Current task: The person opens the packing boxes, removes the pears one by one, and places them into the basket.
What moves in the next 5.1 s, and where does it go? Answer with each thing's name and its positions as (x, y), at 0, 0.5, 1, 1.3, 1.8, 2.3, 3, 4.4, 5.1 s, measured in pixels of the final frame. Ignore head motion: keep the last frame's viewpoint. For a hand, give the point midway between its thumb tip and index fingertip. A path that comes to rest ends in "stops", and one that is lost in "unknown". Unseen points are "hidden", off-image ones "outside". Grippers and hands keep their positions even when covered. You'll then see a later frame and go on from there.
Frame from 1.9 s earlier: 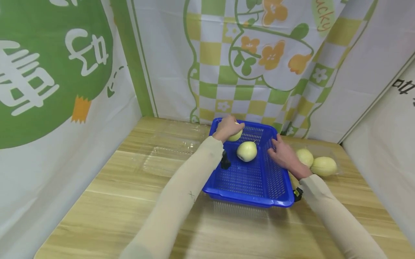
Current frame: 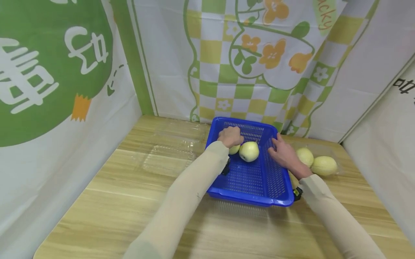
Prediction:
left hand: (232, 139) (235, 135) (238, 133) (245, 131) (261, 132) (281, 144) (295, 161) (302, 162) (307, 164)
right hand: (264, 142) (265, 141) (263, 142) (263, 141) (269, 136) (285, 131) (306, 136) (327, 157) (328, 162)

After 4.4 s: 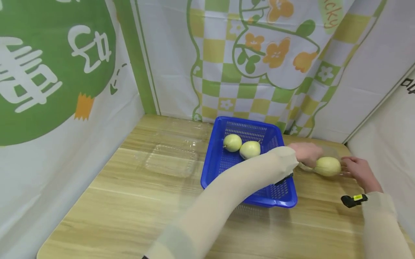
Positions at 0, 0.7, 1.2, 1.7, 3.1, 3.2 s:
left hand: (306, 163) (311, 165) (326, 163) (319, 162) stops
right hand: (331, 158) (332, 163) (332, 164) (332, 165) (335, 168) (334, 168)

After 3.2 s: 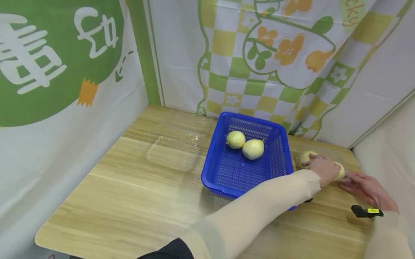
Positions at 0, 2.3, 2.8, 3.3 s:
clear plastic clamshell box: (322, 163) (325, 173) (326, 171) (324, 167)
left hand: (323, 168) (331, 166) (333, 159) (321, 146)
right hand: (338, 173) (338, 184) unknown

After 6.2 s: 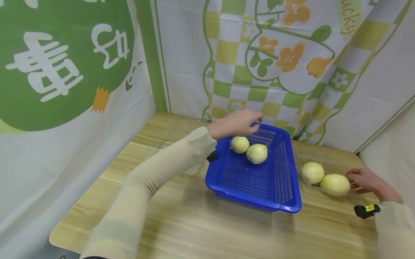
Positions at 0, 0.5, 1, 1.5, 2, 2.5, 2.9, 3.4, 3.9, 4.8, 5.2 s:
left hand: (254, 125) (239, 129) (232, 132) (226, 131) (226, 132) (226, 134) (223, 134) stops

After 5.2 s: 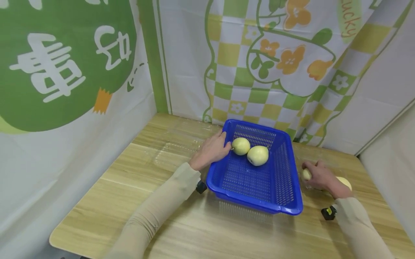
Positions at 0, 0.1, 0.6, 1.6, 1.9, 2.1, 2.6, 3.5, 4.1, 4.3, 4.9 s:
round pale yellow pear: (309, 174) (310, 175) (313, 171) (316, 157) (313, 152) (310, 148) (297, 146) (263, 151) (245, 163) (244, 164) (240, 172)
right hand: (295, 175) (295, 175) (298, 171) (298, 153) (295, 147) (291, 144) (279, 143) (247, 151) (230, 163) (226, 164) (223, 170)

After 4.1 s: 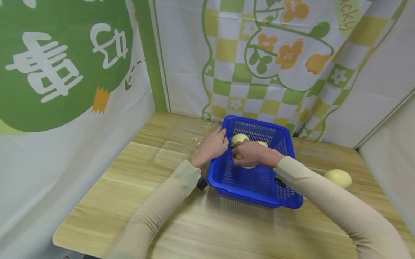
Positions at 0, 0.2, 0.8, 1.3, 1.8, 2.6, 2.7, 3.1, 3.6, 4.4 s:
round pale yellow pear: (245, 158) (244, 160) (240, 168) stops
right hand: (230, 160) (227, 161) (223, 167) (224, 161) (236, 153) (258, 140) (262, 139) (277, 138) (295, 141) (313, 167)

